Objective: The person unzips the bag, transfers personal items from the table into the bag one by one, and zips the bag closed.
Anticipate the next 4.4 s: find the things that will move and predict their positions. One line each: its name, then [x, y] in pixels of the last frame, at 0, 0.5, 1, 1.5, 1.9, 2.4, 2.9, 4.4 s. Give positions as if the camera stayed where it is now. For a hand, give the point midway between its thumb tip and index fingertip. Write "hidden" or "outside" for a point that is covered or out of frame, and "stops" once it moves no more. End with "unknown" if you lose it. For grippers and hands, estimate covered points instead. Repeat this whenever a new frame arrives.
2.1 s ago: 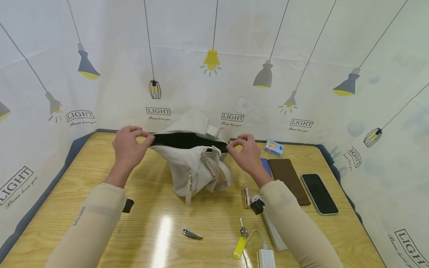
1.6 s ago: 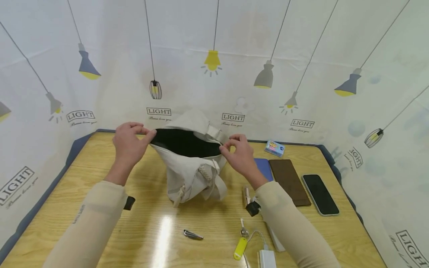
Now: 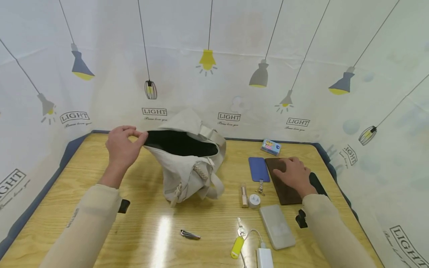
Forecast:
cream sling bag: [186, 158] [187, 158] [187, 158] [187, 158] [187, 158] [188, 159] [188, 159] [181, 173]
brown long wallet: [283, 182] [283, 182] [285, 180] [283, 180] [282, 178] [278, 162] [259, 135] [195, 145]
right hand: [275, 163] [282, 172] [282, 173] [281, 178] [284, 167] [281, 151] [266, 127] [207, 146]

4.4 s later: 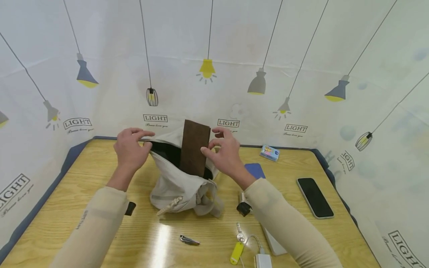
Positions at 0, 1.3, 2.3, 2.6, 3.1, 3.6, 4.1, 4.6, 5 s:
cream sling bag: [181, 177] [178, 182] [186, 180] [185, 187] [183, 190] stops
brown long wallet: [195, 148] [193, 154] [200, 152] [200, 159] [199, 162] [199, 163] [197, 164] [197, 165] hidden
left hand: [155, 139] [178, 134] [186, 139] [184, 143] [186, 147] [186, 146] [185, 146] [185, 149] [187, 151]
right hand: [206, 150] [204, 155] [208, 154] [207, 162] [206, 166] [198, 163] [197, 161] stops

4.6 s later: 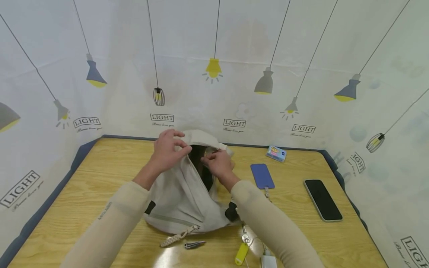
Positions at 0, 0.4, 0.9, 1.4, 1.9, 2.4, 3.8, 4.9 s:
cream sling bag: [186, 188] [186, 189] [185, 189] [184, 189] [183, 189] [182, 189] [178, 195] [176, 195]
left hand: [191, 149] [193, 150] [189, 148] [187, 148] [185, 147] [185, 148] [186, 163] [191, 166]
right hand: [203, 158] [201, 159] [203, 162] [212, 162] [242, 161] [276, 166] [319, 192] [318, 199]

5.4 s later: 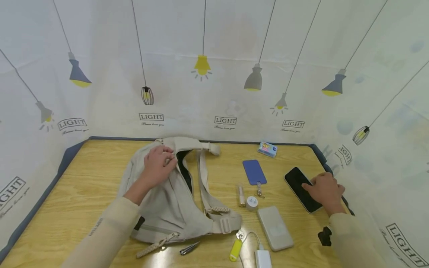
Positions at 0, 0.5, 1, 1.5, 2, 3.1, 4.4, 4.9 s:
black-screen smartphone: [304, 189] [286, 175] [254, 168] [228, 170] [210, 173] [191, 170] [186, 174] [185, 176]
right hand: [302, 183] [288, 172] [259, 164] [236, 165] [217, 168] [202, 172] [192, 169] [191, 167]

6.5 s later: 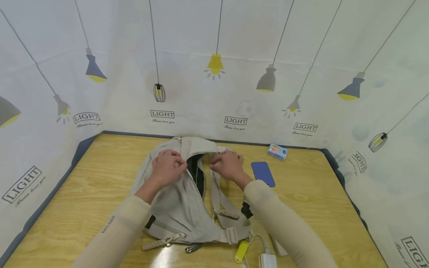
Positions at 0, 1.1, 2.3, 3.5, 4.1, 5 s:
cream sling bag: [178, 194] [175, 188] [175, 183] [175, 182] [183, 183] [181, 183]
left hand: [188, 164] [183, 157] [179, 146] [185, 150] [193, 149] [189, 150]
right hand: [212, 163] [254, 164] [258, 172] [273, 176] [281, 195] [280, 205]

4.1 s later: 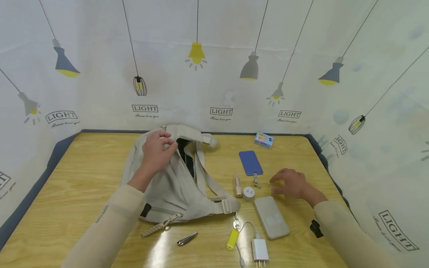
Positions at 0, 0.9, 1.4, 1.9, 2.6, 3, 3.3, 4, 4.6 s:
light grey power bank: [271, 217] [271, 217] [275, 209] [275, 208] [275, 205] [275, 205] [273, 191] [276, 192] [275, 178]
right hand: [268, 184] [268, 192] [270, 193] [269, 195] [268, 197] [268, 195] [268, 187] [272, 183] [274, 171]

